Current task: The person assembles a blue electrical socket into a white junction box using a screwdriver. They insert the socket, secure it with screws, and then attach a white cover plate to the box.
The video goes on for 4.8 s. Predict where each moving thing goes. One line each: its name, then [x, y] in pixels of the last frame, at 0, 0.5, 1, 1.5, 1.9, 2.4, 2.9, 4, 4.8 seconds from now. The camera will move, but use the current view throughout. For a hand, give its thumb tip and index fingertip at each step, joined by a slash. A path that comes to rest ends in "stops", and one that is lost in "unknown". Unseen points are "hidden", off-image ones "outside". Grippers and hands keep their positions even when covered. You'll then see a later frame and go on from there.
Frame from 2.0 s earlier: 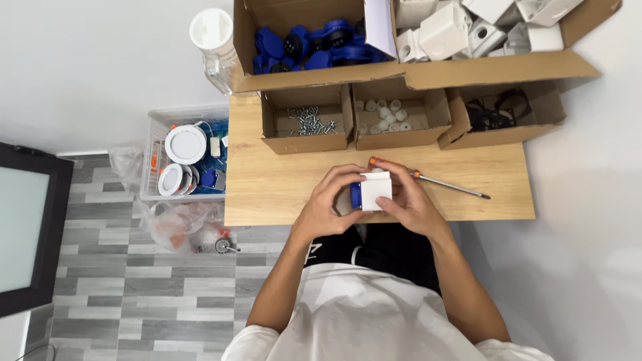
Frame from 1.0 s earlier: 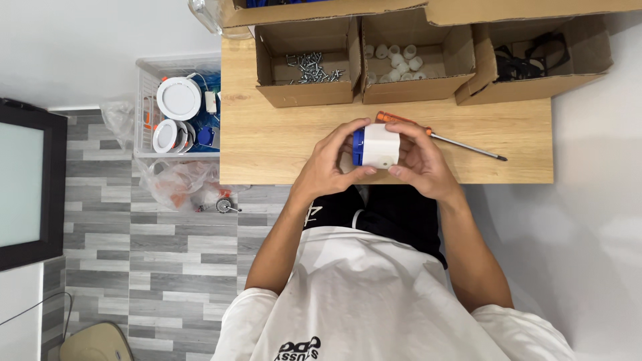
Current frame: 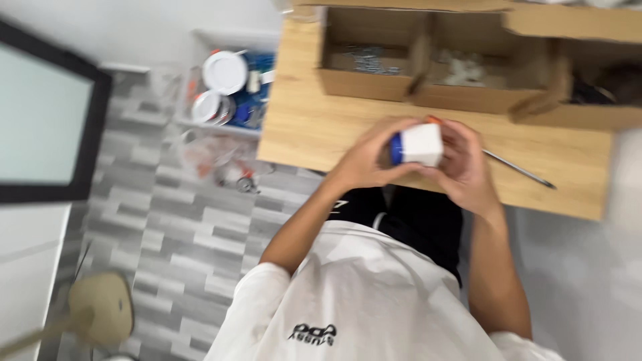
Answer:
assembled white box with blue socket: [416, 146] [336, 131] [207, 89] [249, 112] [257, 109] [258, 109] hidden hidden hidden
left hand: [419, 168]/[418, 121] [353, 149]/[337, 109] [181, 80]/[197, 73] [248, 108]/[245, 106] [268, 106]/[257, 96] outside outside outside [387, 144]/[383, 102]
right hand: [419, 171]/[445, 121] [426, 174]/[434, 138] [420, 170]/[421, 147] [417, 169]/[416, 152] [413, 171]/[412, 150] [415, 174]/[410, 159] [416, 173]/[413, 158] [420, 168]/[415, 153] [436, 166]/[434, 151]

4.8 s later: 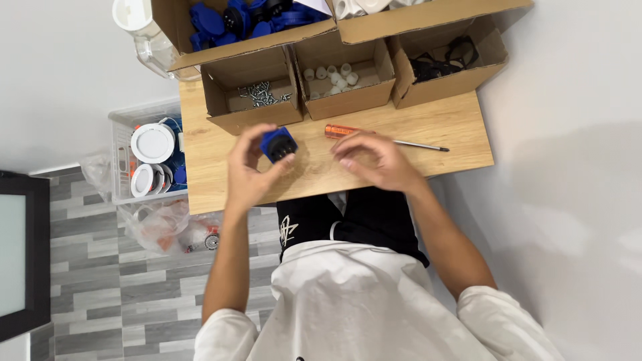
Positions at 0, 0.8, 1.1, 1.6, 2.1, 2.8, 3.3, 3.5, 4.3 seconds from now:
blue socket with black back: [279, 146] [321, 168] [322, 169] [323, 168] [322, 165] [321, 165] [316, 166] stops
black rubber gasket: hidden hidden hidden hidden hidden [352, 155] [321, 201] [321, 202] [320, 160]
left hand: [296, 160]/[276, 126] [327, 172]/[323, 152] [329, 174]/[324, 153] [328, 172]/[324, 154] [327, 172]/[320, 151] [329, 171]/[317, 150] [314, 200]/[312, 195] [311, 203]/[311, 200] [310, 172]/[315, 170]
right hand: [340, 166]/[333, 153] [427, 63]/[424, 57] [434, 68]/[420, 67] [430, 69]/[423, 62] unknown

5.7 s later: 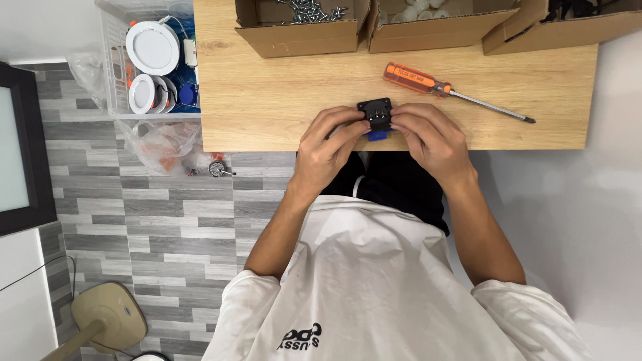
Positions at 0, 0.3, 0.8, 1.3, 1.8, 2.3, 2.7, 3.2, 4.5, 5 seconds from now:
blue socket with black back: [377, 118] [376, 118] [376, 118] [376, 118] [377, 120] [377, 123] [383, 122] [389, 118] [369, 98] [365, 96]
black rubber gasket: [376, 113] [376, 113] [376, 114] [376, 116] [377, 121] [377, 124] [384, 125] [389, 122] [370, 100] [368, 96]
left hand: [363, 126]/[369, 123] [363, 127]/[369, 123] [363, 130]/[368, 128] [362, 131]/[368, 132] [358, 131]/[367, 136] [370, 145]/[367, 138] [380, 144]/[366, 118] [382, 135]/[375, 101] [375, 123]/[374, 74] [364, 127]/[364, 64]
right hand: [392, 118]/[391, 117] [391, 118]/[389, 117] [388, 122]/[388, 122] [391, 126]/[390, 126] [391, 130]/[389, 126] [401, 131]/[388, 130] [404, 101]/[397, 89] [403, 104]/[402, 98] unknown

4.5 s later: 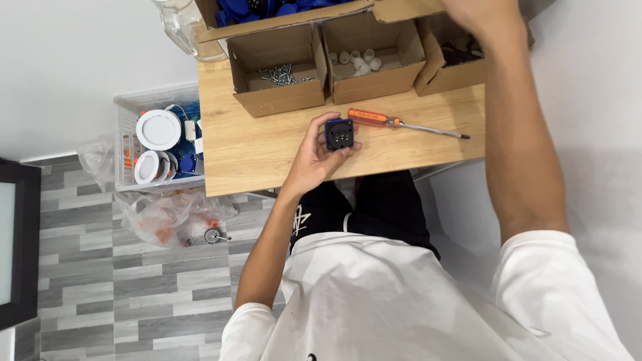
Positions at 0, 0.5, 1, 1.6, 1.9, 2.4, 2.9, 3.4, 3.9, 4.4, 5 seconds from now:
blue socket with black back: [339, 133] [336, 134] [324, 134] [313, 168] [317, 171] [311, 151] [315, 142] [345, 153] stops
black rubber gasket: [340, 135] [338, 134] [327, 132] [315, 169] [318, 173] [312, 152] [318, 142] hidden hidden hidden hidden
left hand: [347, 152]/[340, 117] [340, 159]/[332, 111] [336, 155]/[317, 114] [329, 194]/[304, 149] [331, 195]/[307, 151] [328, 175]/[298, 138] [317, 158]/[306, 133] [352, 168]/[349, 148] [352, 170]/[351, 151] [355, 173]/[353, 154] [346, 171]/[350, 155]

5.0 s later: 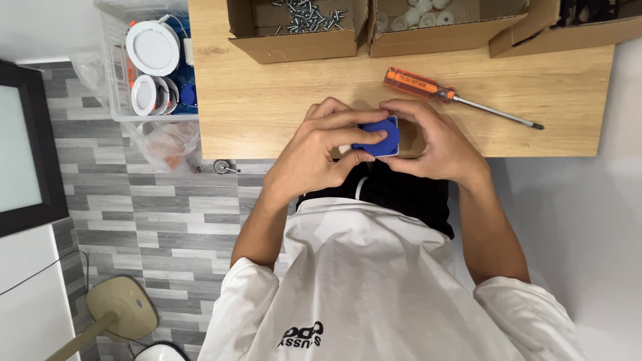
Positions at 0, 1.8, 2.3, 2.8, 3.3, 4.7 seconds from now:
blue socket with black back: [378, 135] [379, 149] [361, 123] [344, 126] [350, 123] [337, 123]
white junction box: [380, 140] [381, 159] [362, 132] [344, 135] [347, 133] [354, 125]
small white plastic cap nut: hidden hidden hidden hidden outside [373, 127]
left hand: [376, 156]/[385, 138] [373, 179]/[401, 154] [368, 147]/[378, 114] [356, 157]/[347, 102] [359, 151]/[351, 99] [364, 147]/[345, 90]

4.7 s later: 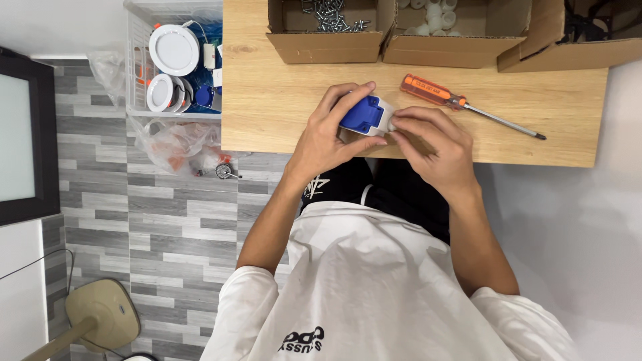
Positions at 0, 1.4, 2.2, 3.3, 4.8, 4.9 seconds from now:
orange-handled screwdriver: [467, 105] [467, 105] [467, 105] [536, 56] [491, 5] [511, 22]
small metal screw: hidden hidden hidden hidden outside [362, 8]
left hand: [384, 141]/[373, 84] [385, 140]/[369, 96] [383, 133]/[368, 98] [384, 123]/[380, 87] [390, 134]/[379, 88] [385, 127]/[361, 80]
right hand: [393, 129]/[391, 121] [383, 124]/[406, 112] [387, 105]/[399, 111] [592, 64]/[558, 62] [565, 22]/[641, 4] [609, 45]/outside

